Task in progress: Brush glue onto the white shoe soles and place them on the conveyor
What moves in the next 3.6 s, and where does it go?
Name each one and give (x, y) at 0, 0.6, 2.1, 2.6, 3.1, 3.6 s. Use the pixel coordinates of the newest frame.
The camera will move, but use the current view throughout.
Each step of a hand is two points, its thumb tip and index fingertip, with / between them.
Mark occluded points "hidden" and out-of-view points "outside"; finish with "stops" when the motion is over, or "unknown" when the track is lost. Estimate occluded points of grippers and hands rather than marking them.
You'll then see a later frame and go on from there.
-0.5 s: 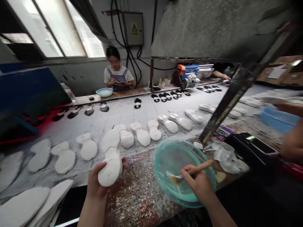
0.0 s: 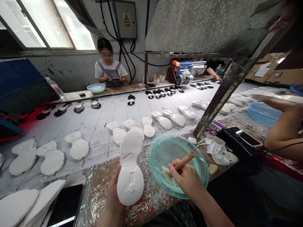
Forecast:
wooden-handled glue brush: (180, 165) (179, 164) (169, 207) (159, 211) stops
white shoe sole: (131, 167) (140, 165) (121, 172) (117, 172) (112, 173) (123, 182)
left hand: (125, 168)/(133, 161) (133, 165)/(140, 162) (112, 169)/(119, 167) unknown
right hand: (168, 165)/(174, 175) (167, 165)/(170, 173) (156, 194)/(148, 196) (137, 204)/(128, 206) unknown

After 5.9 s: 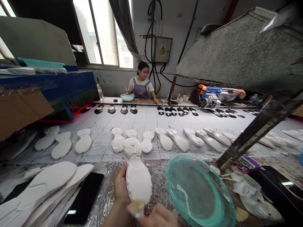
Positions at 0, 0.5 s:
wooden-handled glue brush: (163, 204) (176, 193)

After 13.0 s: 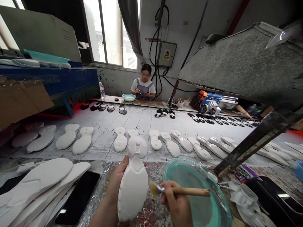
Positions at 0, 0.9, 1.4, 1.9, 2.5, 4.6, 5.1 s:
wooden-handled glue brush: (179, 190) (155, 206) (168, 211) (184, 217) (189, 206) hidden hidden
white shoe sole: (134, 179) (134, 167) (136, 169) (139, 173) (144, 180) hidden (82, 137)
left hand: (133, 156)/(148, 162) (129, 154)/(142, 157) (132, 156)/(143, 158) unknown
right hand: (163, 189)/(159, 197) (164, 203)/(161, 193) unknown

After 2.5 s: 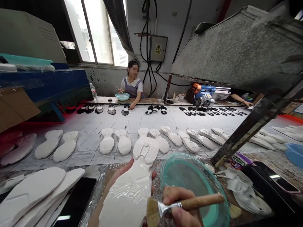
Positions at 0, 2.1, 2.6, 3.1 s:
wooden-handled glue brush: (185, 205) hidden hidden (210, 202)
white shoe sole: (130, 188) hidden (67, 146) (67, 146)

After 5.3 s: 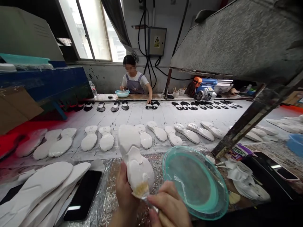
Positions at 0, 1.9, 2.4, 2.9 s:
wooden-handled glue brush: (155, 207) (179, 198) (178, 193) (177, 189)
white shoe sole: (135, 161) (143, 176) (139, 171) (137, 171)
left hand: (123, 162)/(133, 159) (138, 172)/(143, 168) (134, 157)/(142, 154) (132, 153)/(147, 154)
right hand: (155, 214)/(148, 215) (162, 192)/(157, 189) unknown

